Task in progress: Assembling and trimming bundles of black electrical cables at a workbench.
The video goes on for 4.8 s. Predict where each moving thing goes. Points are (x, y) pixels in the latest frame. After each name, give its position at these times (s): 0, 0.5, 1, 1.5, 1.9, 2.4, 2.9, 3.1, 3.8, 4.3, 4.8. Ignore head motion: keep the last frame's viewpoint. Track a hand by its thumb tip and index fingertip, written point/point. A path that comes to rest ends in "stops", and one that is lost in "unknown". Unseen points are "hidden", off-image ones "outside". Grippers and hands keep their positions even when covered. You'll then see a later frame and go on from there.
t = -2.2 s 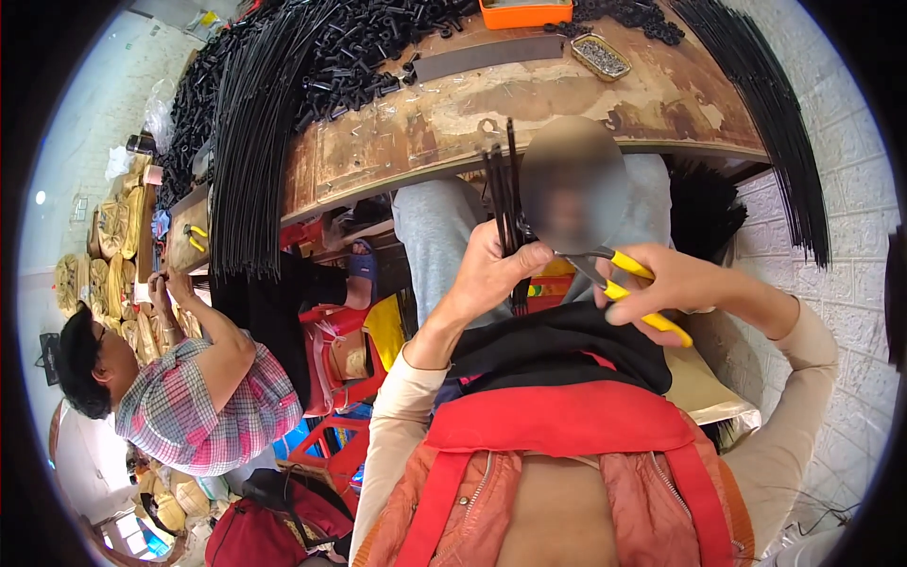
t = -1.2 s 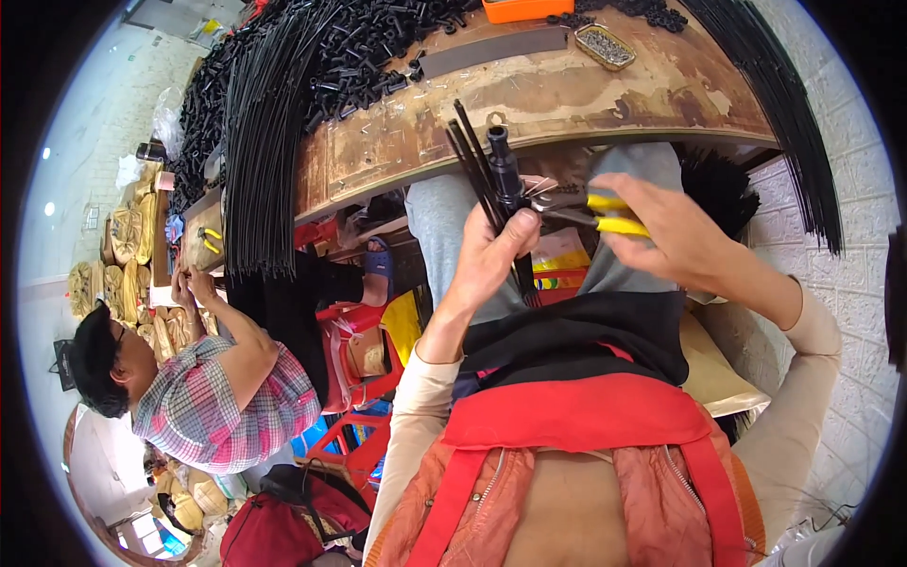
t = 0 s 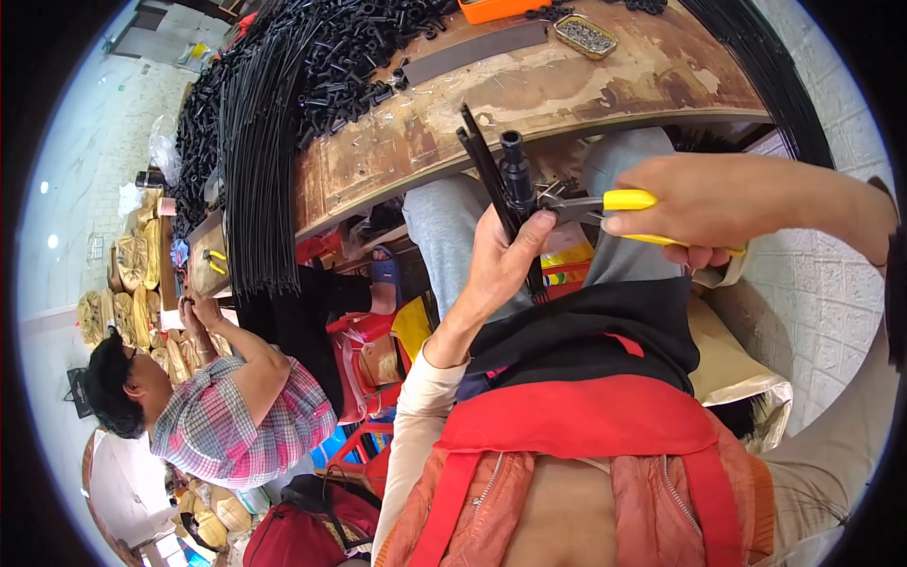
bundle of black rods with plastic hub: (513, 210) (488, 213) (495, 216) (506, 215) (513, 211) (500, 199) (491, 203) (486, 198) (494, 211) (497, 205) (493, 213)
yellow-handled cutting pliers: (607, 213) (591, 219) (585, 194) (609, 228) (616, 230) (598, 187) (590, 187) (582, 182) (592, 225) (594, 227) (594, 234)
left hand: (549, 220)/(542, 227) (524, 213)/(516, 206) (531, 218)/(521, 220) (542, 225)/(534, 227) (543, 221)/(538, 216) (538, 203)/(529, 196) (514, 207)/(520, 213) (512, 196)/(515, 212) (526, 214)/(521, 226) (532, 207)/(538, 170) (534, 218)/(549, 190)
right hand: (615, 231)/(651, 234) (604, 230)/(569, 185) (610, 198)/(572, 153) (627, 254)/(600, 209) (623, 277)/(620, 219) (629, 215)/(608, 148) (619, 213)/(591, 153) (617, 209)/(587, 152) (608, 264)/(594, 216) (608, 271)/(591, 230) (618, 274)/(599, 244)

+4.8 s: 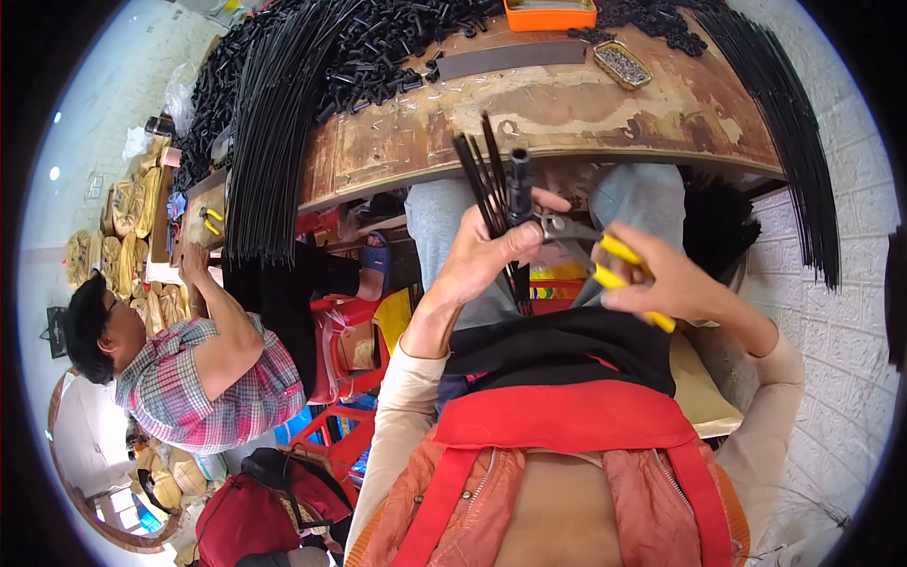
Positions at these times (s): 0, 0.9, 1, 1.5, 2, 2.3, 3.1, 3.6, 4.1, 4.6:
bundle of black rods with plastic hub: (505, 218) (509, 225) (509, 228) (516, 233) (490, 173) (486, 173) (491, 214) (504, 231) (515, 228) (527, 225)
yellow-handled cutting pliers: (598, 255) (594, 261) (595, 263) (611, 263) (621, 70) (615, 62) (615, 108) (601, 205) (639, 218) (631, 241)
left hand: (545, 230)/(562, 205) (547, 242)/(547, 217) (544, 243)/(545, 220) (553, 258)/(551, 229) (513, 175)/(528, 162) (512, 178)/(524, 169) (517, 222)/(532, 202) (482, 241)/(543, 194) (505, 231)/(555, 193) (515, 231)/(571, 203)
right hand: (615, 297)/(601, 265) (590, 275)/(583, 284) (591, 272)/(584, 283) (601, 286)/(614, 306) (645, 79)/(639, 68) (634, 73)/(631, 64) (584, 140)/(580, 141) (556, 230)/(553, 224) (575, 227)/(584, 211) (577, 242)/(587, 221)

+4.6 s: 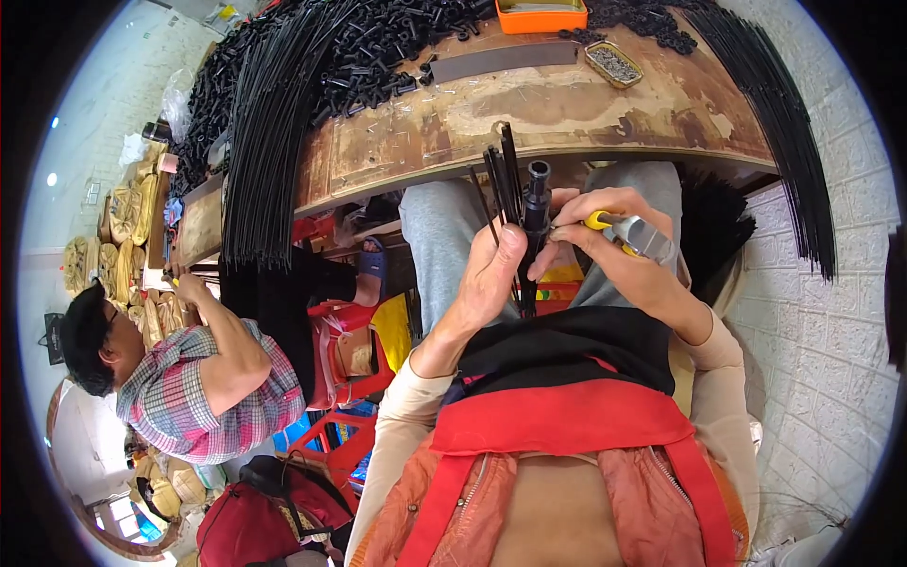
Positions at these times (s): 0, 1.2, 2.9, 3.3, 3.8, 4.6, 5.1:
bundle of black rods with plastic hub: (522, 223) (508, 216) (480, 211) (644, 222) (565, 233) (548, 264) (551, 253)
yellow-handled cutting pliers: (624, 231) (591, 247) (692, 108) stops
left hand: (509, 227)/(564, 201) (496, 211)/(553, 217) (275, 211)/(316, 176) (500, 221)/(544, 223) (551, 237)/(556, 208) (552, 262)/(535, 251) (555, 264)/(541, 247)
right hand: (572, 238)/(580, 217) (601, 266)/(590, 254) (625, 256)/(605, 202) (763, 230)/(780, 192) (564, 233)/(565, 202) (567, 270)/(576, 250) (583, 267)/(591, 244)

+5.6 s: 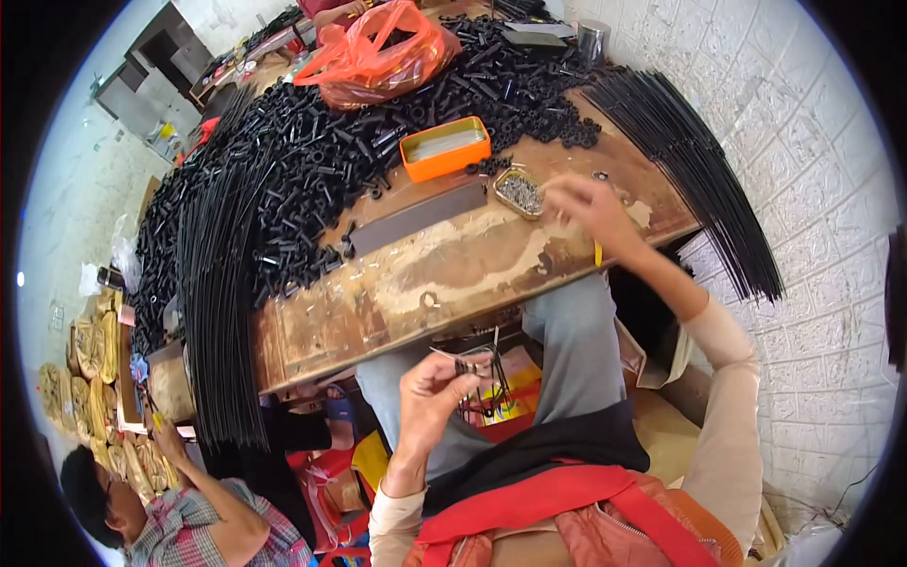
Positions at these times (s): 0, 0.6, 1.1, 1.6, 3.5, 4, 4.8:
bundle of black rods with plastic hub: (483, 383) (491, 382) (507, 415) (513, 434) (551, 411) (475, 411) (450, 403)
small black plastic cap: hidden hidden (521, 354) (525, 380) (555, 358) (444, 370) (396, 352)
left hand: (474, 379)/(471, 368) (491, 375)/(485, 372) (523, 395)/(528, 363) (524, 411)/(529, 380) (546, 378)/(538, 364) (472, 398)/(427, 354) (407, 377)/(398, 342)
right hand: (552, 199)/(541, 197) (532, 170)/(531, 159) (535, 352)/(516, 354) (537, 384)/(519, 367) (564, 376)/(568, 362) (484, 405)/(477, 397) (451, 399)/(449, 393)

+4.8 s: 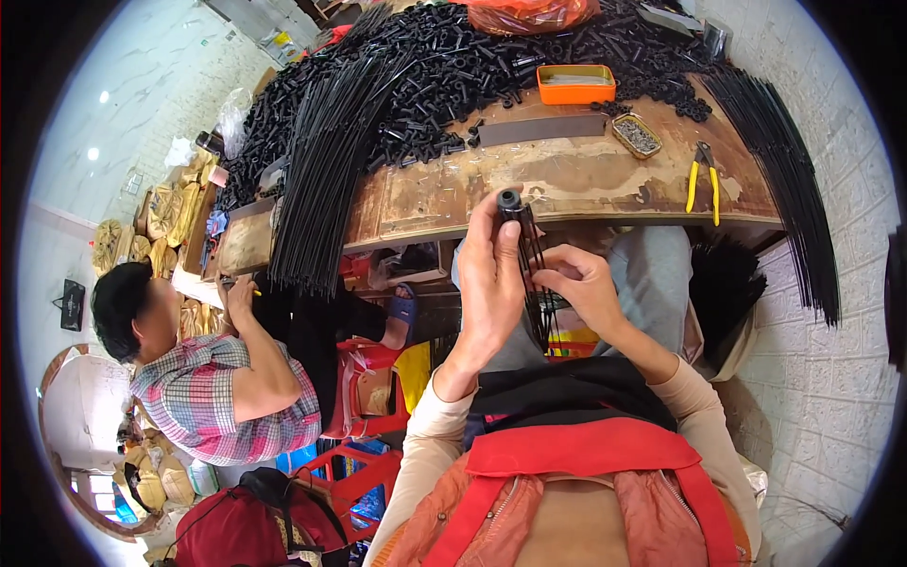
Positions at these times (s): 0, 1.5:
bundle of black rods with plastic hub: (534, 275) (541, 314)
small black plastic cap: (507, 201) (519, 276)
left hand: (511, 224)/(511, 195) (543, 285)/(538, 271)
right hand: (533, 281)/(532, 276) (713, 192)/(726, 190)

